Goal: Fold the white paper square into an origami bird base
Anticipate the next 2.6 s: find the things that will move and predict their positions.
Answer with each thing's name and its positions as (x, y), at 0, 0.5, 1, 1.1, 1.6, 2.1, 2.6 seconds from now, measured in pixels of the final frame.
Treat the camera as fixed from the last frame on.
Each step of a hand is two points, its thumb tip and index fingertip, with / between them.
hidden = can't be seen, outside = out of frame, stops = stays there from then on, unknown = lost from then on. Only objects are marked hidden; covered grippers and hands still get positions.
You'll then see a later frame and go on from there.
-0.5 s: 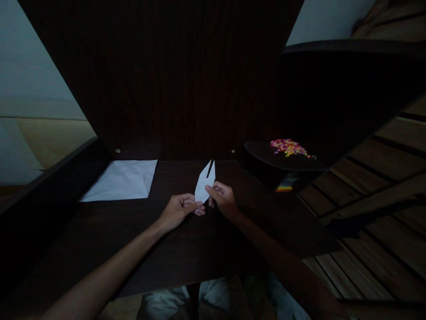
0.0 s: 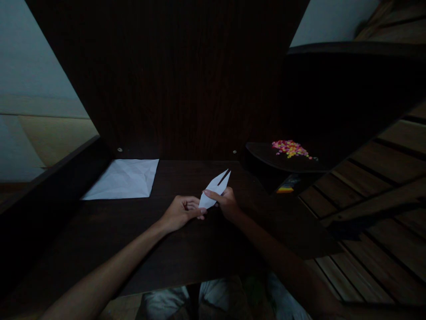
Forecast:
folded white origami paper: (213, 191) (213, 189) (214, 188) (214, 189) (216, 189) (204, 197) (201, 197)
left hand: (208, 212)/(206, 210) (204, 205)/(204, 204) (200, 202)/(201, 202) (198, 203)/(201, 202) (197, 207)/(204, 204) (202, 208)/(202, 200) (197, 201)/(197, 201)
right hand: (206, 192)/(205, 195) (209, 187)/(205, 190) (217, 185)/(214, 193) (216, 186)/(213, 190) (216, 190)/(215, 179) (207, 193)/(208, 187) (205, 195)/(207, 188)

